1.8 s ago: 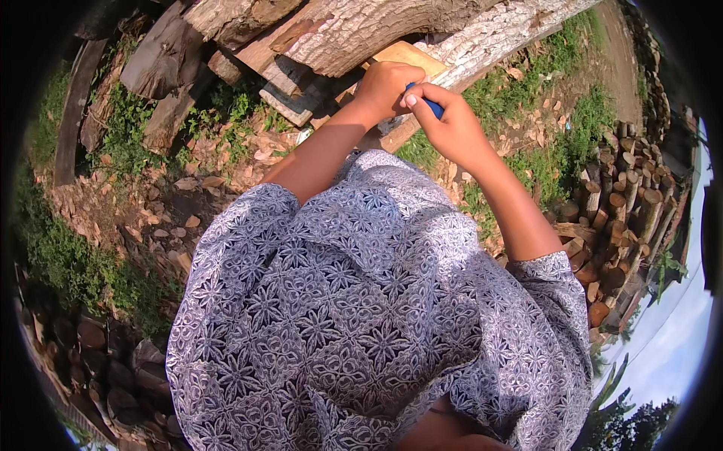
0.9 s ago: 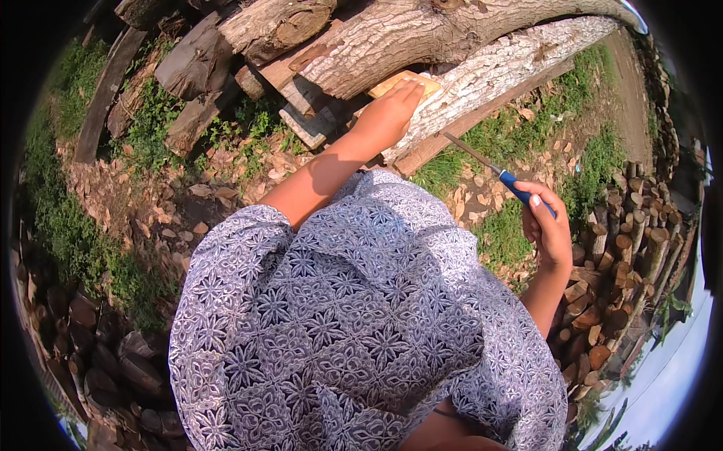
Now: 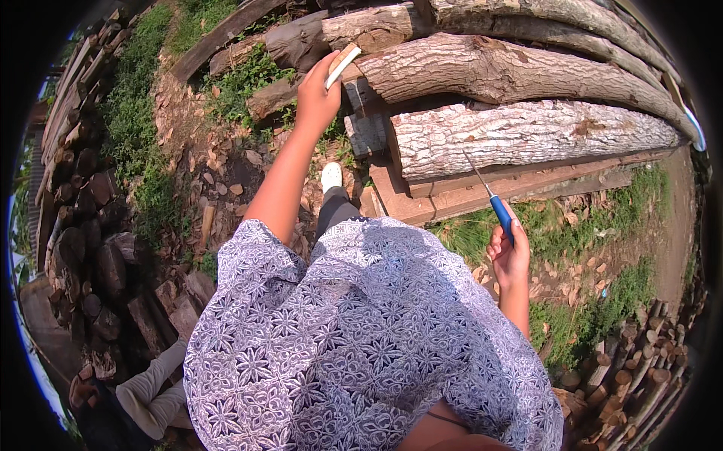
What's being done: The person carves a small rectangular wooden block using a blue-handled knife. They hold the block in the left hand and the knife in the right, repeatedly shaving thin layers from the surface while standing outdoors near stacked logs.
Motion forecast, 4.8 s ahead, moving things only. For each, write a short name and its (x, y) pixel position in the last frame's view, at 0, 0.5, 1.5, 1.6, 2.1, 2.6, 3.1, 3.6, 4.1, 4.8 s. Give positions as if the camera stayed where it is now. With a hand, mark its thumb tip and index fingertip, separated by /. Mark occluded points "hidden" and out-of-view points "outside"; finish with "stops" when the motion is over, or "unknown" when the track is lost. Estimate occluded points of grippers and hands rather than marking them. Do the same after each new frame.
small rectangular wooden block: (342, 65) (382, 54) (374, 54) stops
blue-handled knife: (494, 198) (454, 185) (425, 171) (414, 165) (347, 39) (330, 45) (318, 50) (313, 51) (311, 52) (305, 52)
left hand: (339, 81)/(340, 55) (383, 80)/(393, 57) (355, 46)/(367, 44) (355, 62)/(366, 51) (374, 72)/(375, 63) (364, 81)/(359, 74) (353, 80)/(350, 76) (347, 76)/(351, 76) (350, 80)/(348, 79) (354, 79)/(338, 72)
right hand: (518, 216)/(502, 202) (473, 205)/(469, 196) (426, 195)/(437, 187) (416, 186)/(430, 181) (343, 34)/(350, 42) (330, 36)/(328, 52) (319, 41)/(316, 52) (310, 46)/(309, 52) (308, 47)/(310, 51) (302, 42)/(305, 50)

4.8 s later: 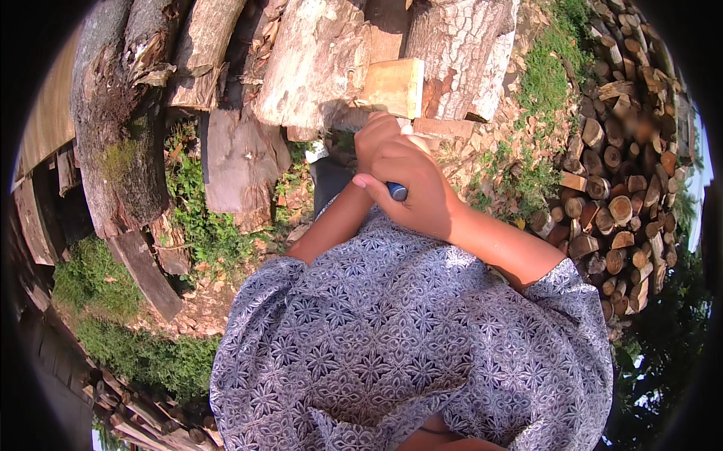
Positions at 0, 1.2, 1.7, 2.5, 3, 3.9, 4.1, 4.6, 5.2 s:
small rectangular wooden block: (392, 87) (458, 187) (496, 276) (476, 282) (492, 241) (523, 241) (512, 220) (502, 237) (505, 235)
blue-handled knife: (396, 191) (492, 220) (494, 278) (481, 307) (506, 281) (448, 294) (406, 314) (347, 287) (369, 296)
left hand: (416, 134)/(392, 146) (440, 211)/(489, 151) (472, 281)/(519, 267) (481, 275)/(474, 274) (499, 232)/(498, 231) (535, 236)/(527, 234) (529, 220)/(515, 218) (517, 239)/(504, 232) (519, 238)/(507, 230)
right hand: (362, 187)/(384, 187) (493, 221)/(479, 204) (494, 279)/(485, 273) (488, 303)/(485, 298) (516, 275)/(512, 268) (459, 300)/(455, 293) (414, 328)/(408, 319) (365, 295)/(353, 288) (380, 302)/(373, 298)

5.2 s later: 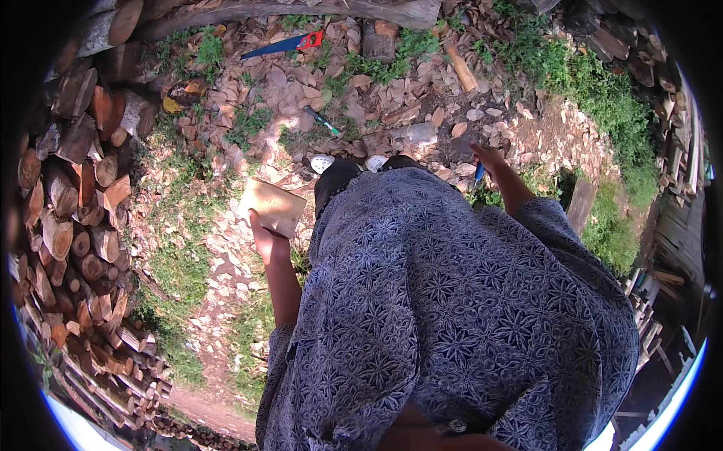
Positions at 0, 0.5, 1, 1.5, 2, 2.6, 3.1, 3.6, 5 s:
small rectangular wooden block: (272, 207) (235, 183) (243, 193) (266, 197) (309, 172) (329, 225) (308, 216) (310, 240) (189, 217)
blue-handled knife: (479, 171) (442, 160) (451, 157) (454, 92) (470, 61) (411, 49) (341, 129) (324, 138) (92, 102)
left hand: (249, 211)/(261, 202) (216, 186)/(229, 178) (222, 195)/(237, 185) (243, 202)/(254, 194) (276, 187)/(285, 178) (303, 247)/(312, 229) (297, 228)/(285, 215) (294, 258)/(286, 244) (171, 270)/(190, 260)
right hand: (469, 142)/(473, 153) (437, 129)/(439, 143) (438, 126)/(444, 137) (436, 64)/(444, 76) (443, 41)/(458, 51) (381, 33)/(397, 41) (313, 108)/(338, 108) (289, 146)/(307, 142) unknown

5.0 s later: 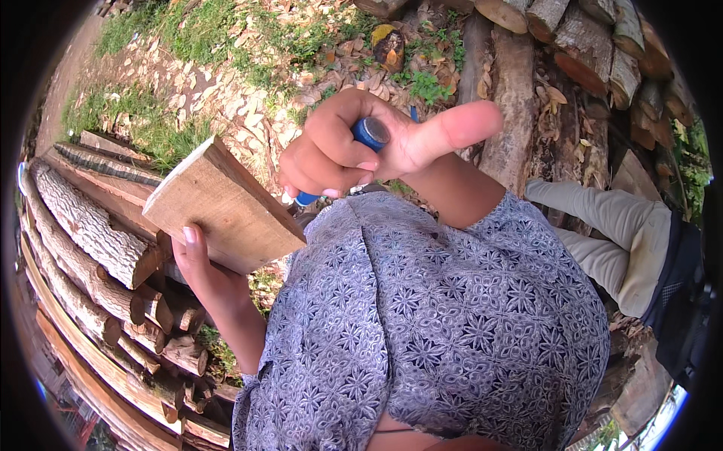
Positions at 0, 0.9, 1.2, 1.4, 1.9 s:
small rectangular wooden block: (224, 209) (260, 257) (264, 311) (261, 339) (298, 338)
blue-handled knife: (333, 169) (321, 166) (306, 248) (305, 269) (313, 246)
left hand: (179, 225)/(189, 198) (216, 264)/(236, 237) (229, 329)/(240, 299) (245, 357)/(247, 334) (284, 349)/(289, 338)
right hand: (503, 119)/(376, 153) (312, 128)/(301, 123) (286, 220)/(280, 219) (288, 238)/(281, 237) (286, 229)/(294, 227)

